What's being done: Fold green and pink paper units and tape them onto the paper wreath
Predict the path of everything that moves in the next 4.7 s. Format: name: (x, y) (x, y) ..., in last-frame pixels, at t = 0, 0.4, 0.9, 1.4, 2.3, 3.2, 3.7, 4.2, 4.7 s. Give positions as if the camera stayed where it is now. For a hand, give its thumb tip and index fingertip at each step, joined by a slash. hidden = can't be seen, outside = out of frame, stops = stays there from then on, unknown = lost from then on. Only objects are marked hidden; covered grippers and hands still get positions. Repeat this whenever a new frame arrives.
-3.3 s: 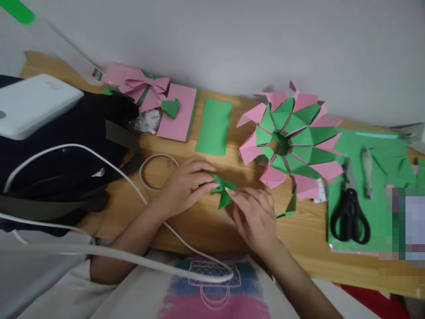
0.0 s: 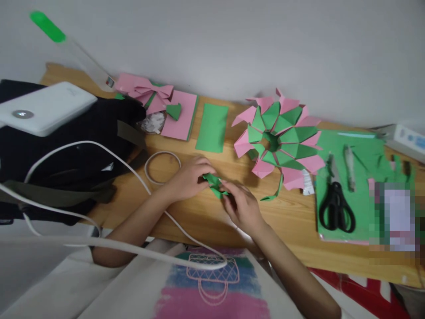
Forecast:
left hand: (212, 179)/(215, 179) (212, 176)/(212, 178) (200, 185)/(206, 182) (198, 194)/(207, 189) (200, 193)/(211, 185) (202, 192)/(212, 187) (203, 193)/(211, 188) (203, 193)/(211, 188) (204, 190)/(213, 185)

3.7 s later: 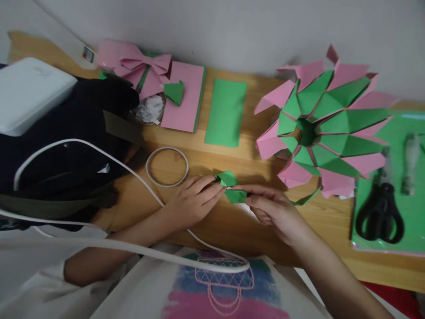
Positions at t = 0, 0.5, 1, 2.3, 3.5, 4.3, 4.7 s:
folded green paper unit: (230, 187) (231, 187) (231, 187) (232, 196) (237, 198) (239, 193) (238, 192)
left hand: (215, 198)/(223, 190) (215, 197)/(223, 190) (217, 195)/(227, 188) (224, 198)/(229, 197) (220, 207)/(229, 203) (225, 205)/(232, 197) (224, 204)/(231, 195)
right hand: (244, 198)/(231, 190) (246, 207)/(231, 186) (250, 206)/(231, 188) (239, 200)/(233, 200) (251, 206)/(260, 184) (256, 204)/(254, 188) (255, 206)/(254, 186)

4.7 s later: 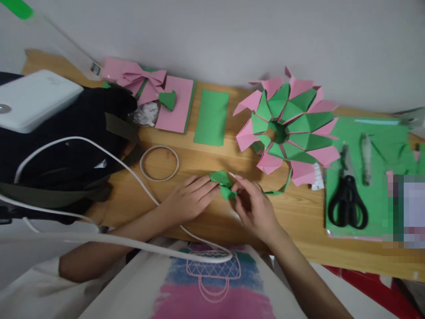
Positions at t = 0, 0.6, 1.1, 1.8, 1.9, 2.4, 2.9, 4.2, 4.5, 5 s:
right hand: (238, 197)/(233, 175) (237, 199)/(234, 176) (236, 197)/(231, 175) (235, 196)/(232, 181) (234, 194)/(230, 186) (232, 190)/(225, 188) (232, 191)/(224, 188) (229, 197)/(223, 192) stops

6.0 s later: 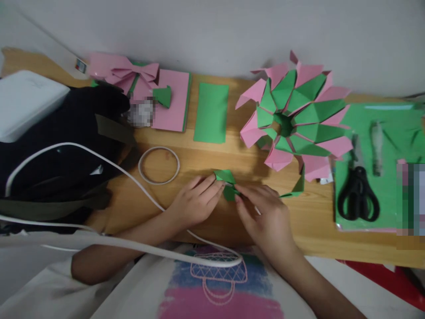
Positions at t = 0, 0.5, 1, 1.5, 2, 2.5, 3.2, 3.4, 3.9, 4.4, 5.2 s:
folded green paper unit: (227, 183) (227, 182) (228, 183) (229, 183) (227, 183) (227, 184) (227, 183) (230, 181) (242, 177) (254, 195) hidden
left hand: (219, 196)/(223, 187) (216, 198)/(222, 188) (215, 197)/(222, 187) (216, 200)/(220, 191) (214, 200)/(220, 192) (214, 202)/(222, 190) (199, 197)/(212, 186) (210, 190)/(213, 181) (230, 180)/(230, 176) (244, 185)/(238, 188) unknown
right hand: (238, 196)/(232, 188) (230, 195)/(227, 187) (232, 200)/(226, 189) (229, 200)/(227, 186) (230, 200)/(232, 186) (229, 202)/(229, 188) (231, 200)/(232, 184) (232, 201)/(232, 184) (236, 212)/(229, 210) (291, 201)/(273, 198) unknown

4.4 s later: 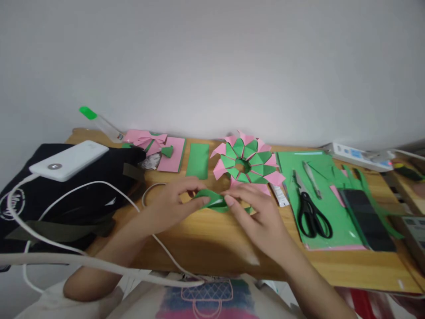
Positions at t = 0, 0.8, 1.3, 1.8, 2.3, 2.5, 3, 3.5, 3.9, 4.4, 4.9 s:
folded green paper unit: (214, 200) (223, 166) (219, 176) (219, 188) (223, 193) (223, 193) (223, 190) (219, 185) stops
left hand: (209, 196)/(208, 201) (215, 166)/(219, 162) (214, 178)/(219, 179) (217, 188)/(218, 197) (219, 196)/(221, 201) (220, 197)/(221, 202) (220, 193)/(222, 200) (218, 181)/(214, 197) (219, 188)/(217, 193) stops
right hand: (228, 199)/(222, 200) (236, 178)/(231, 184) (233, 183)/(229, 185) (230, 192)/(225, 201) (233, 195)/(227, 202) (233, 193)/(228, 200) (233, 191)/(229, 202) (233, 188)/(228, 198) (232, 186)/(225, 195) stops

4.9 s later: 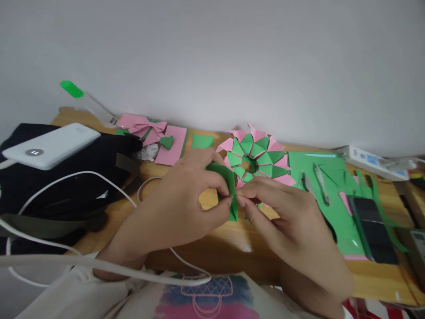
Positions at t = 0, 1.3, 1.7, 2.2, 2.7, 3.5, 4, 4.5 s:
left hand: (230, 195)/(228, 204) (227, 194)/(228, 200) (228, 193)/(228, 200) (229, 194)/(228, 200) (226, 192)/(226, 200) (228, 193)/(230, 203) (227, 193)/(230, 203) (226, 188)/(228, 197)
right hand: (246, 198)/(236, 207) (245, 197)/(238, 205) (245, 197)/(238, 206) (245, 198)/(237, 206) (244, 196)/(236, 205) (244, 197)/(242, 205) (247, 200)/(243, 209) (248, 192)/(246, 206)

